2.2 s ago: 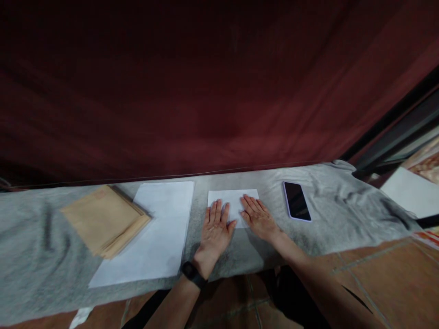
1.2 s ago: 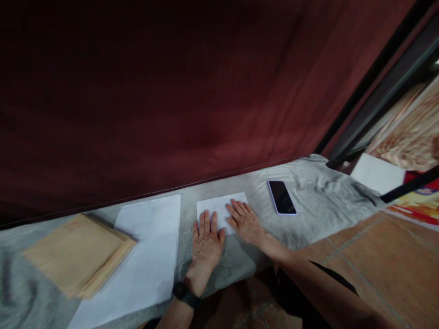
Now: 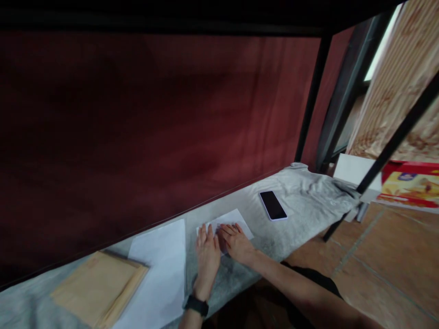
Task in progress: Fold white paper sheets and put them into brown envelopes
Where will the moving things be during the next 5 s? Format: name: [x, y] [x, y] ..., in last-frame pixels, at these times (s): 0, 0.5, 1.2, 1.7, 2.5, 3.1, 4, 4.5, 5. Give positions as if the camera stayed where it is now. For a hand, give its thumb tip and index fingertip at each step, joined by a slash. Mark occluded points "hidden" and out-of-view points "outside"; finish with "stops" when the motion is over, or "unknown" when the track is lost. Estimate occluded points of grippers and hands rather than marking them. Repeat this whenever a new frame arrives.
left hand: [213, 238]/[212, 227] [230, 236]/[221, 225] [228, 251]/[224, 232] [230, 261]/[220, 242] [227, 249]/[222, 230] [224, 246]/[218, 232] [221, 237]/[218, 224] [216, 239]/[208, 228] [208, 241]/[201, 232]
right hand: [224, 242]/[218, 232] [234, 230]/[230, 221] [233, 238]/[228, 226] [235, 255]/[230, 237] [232, 242]/[229, 227] [231, 243]/[228, 228] [225, 232]/[222, 223] [230, 229]/[230, 217] [237, 226]/[239, 213]

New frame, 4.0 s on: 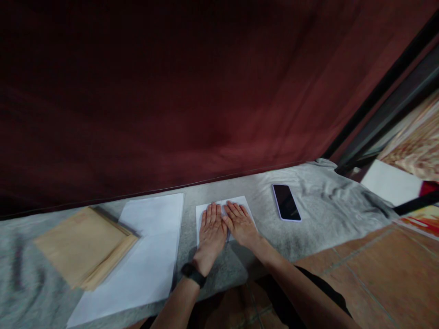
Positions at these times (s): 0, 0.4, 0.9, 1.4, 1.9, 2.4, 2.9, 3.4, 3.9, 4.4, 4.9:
folded white paper sheet: [225, 221] [225, 221] [225, 222] [224, 221] [234, 202] [231, 216] [225, 220] stops
left hand: [220, 222]/[219, 207] [215, 223]/[208, 208] [205, 224]/[199, 212] [205, 224]/[193, 207] [202, 208]/[203, 204] [209, 220]/[194, 202] unknown
right hand: [226, 219]/[224, 207] [232, 217]/[234, 203] [240, 215]/[245, 201] [227, 236]/[228, 212] [246, 207]/[236, 202] [253, 208]/[249, 204] [250, 212]/[250, 202] [243, 217]/[236, 206] [234, 239]/[231, 220] [245, 230]/[244, 213] [228, 226]/[226, 212]

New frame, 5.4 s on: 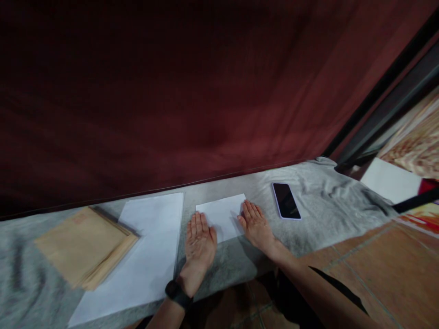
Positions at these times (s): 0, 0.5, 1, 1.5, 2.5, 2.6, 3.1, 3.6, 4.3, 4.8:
left hand: [210, 229]/[201, 216] [222, 222]/[222, 205] [214, 221]/[209, 206] [209, 228]/[202, 212] [215, 243]/[210, 223] [221, 239]/[218, 219] [222, 230]/[218, 214] [223, 222]/[222, 207] [211, 222]/[206, 208] [204, 223]/[197, 209]
right hand: [240, 218]/[243, 205] [225, 215]/[223, 205] [229, 213]/[230, 201] [243, 215]/[245, 201] [243, 229]/[243, 211] [238, 228]/[236, 211] [232, 225]/[232, 209] [228, 215]/[227, 203] [232, 213]/[234, 200] [243, 211]/[246, 199]

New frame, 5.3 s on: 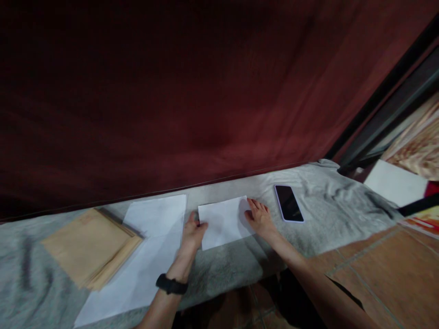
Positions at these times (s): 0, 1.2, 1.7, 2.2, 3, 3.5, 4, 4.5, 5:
folded white paper sheet: [226, 222] [222, 222] [222, 216] [221, 210] stops
right hand: [249, 212]/[247, 200] [248, 234]/[232, 233] [244, 222]/[242, 228] [242, 213]/[239, 206] [240, 214]/[238, 206] [224, 225]/[220, 212] [228, 224]/[224, 213] [236, 220]/[235, 208] [224, 216]/[221, 204]

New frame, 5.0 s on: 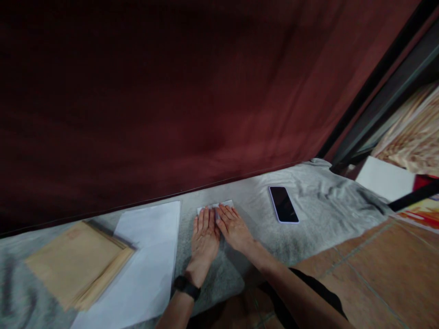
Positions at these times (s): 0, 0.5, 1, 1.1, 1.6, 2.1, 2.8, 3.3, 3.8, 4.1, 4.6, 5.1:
folded white paper sheet: [216, 216] [216, 217] [217, 216] [216, 217] [216, 216] [216, 216] [215, 217] [218, 225] [216, 218] [211, 219] [214, 226] [214, 225]
left hand: [213, 228]/[213, 212] [212, 227]/[209, 212] [209, 227]/[203, 213] [218, 228]/[214, 212] [219, 233]/[210, 218] [216, 234]/[205, 220] [204, 219]/[204, 218] [213, 228]/[208, 222] [209, 225]/[205, 221] [212, 230]/[207, 226] [223, 235]/[222, 244] [225, 237]/[217, 219]
right hand: [219, 221]/[216, 209] [223, 217]/[224, 204] [229, 218]/[232, 205] [230, 218]/[232, 205] [235, 217]/[235, 204] [234, 214]/[233, 211] [231, 222]/[226, 225] [231, 229]/[221, 223] [226, 232]/[219, 219] [226, 230]/[219, 218] [226, 237]/[219, 226] [224, 245]/[218, 228]

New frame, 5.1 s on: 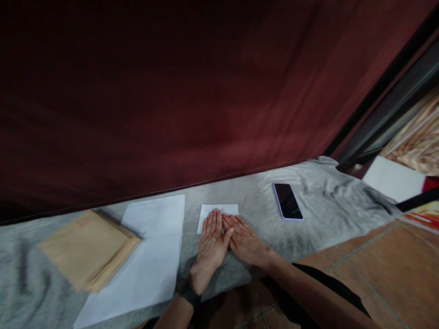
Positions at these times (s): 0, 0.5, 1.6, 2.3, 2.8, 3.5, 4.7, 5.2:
folded white paper sheet: [218, 218] [219, 218] [221, 218] [220, 219] [221, 219] [228, 213] [234, 218] [233, 220]
left hand: [229, 231]/[221, 213] [212, 229]/[201, 216] [210, 225]/[204, 210] [223, 235]/[211, 219] [225, 235]/[213, 218] [229, 232]/[227, 212] [236, 231]/[235, 214] [226, 229]/[222, 213]
right hand: [228, 239]/[221, 222] [236, 235]/[234, 217] [236, 226]/[235, 210] [240, 223]/[236, 210] [236, 213]/[232, 203] [240, 229]/[231, 229] [237, 229]/[233, 214] [246, 226]/[246, 209]

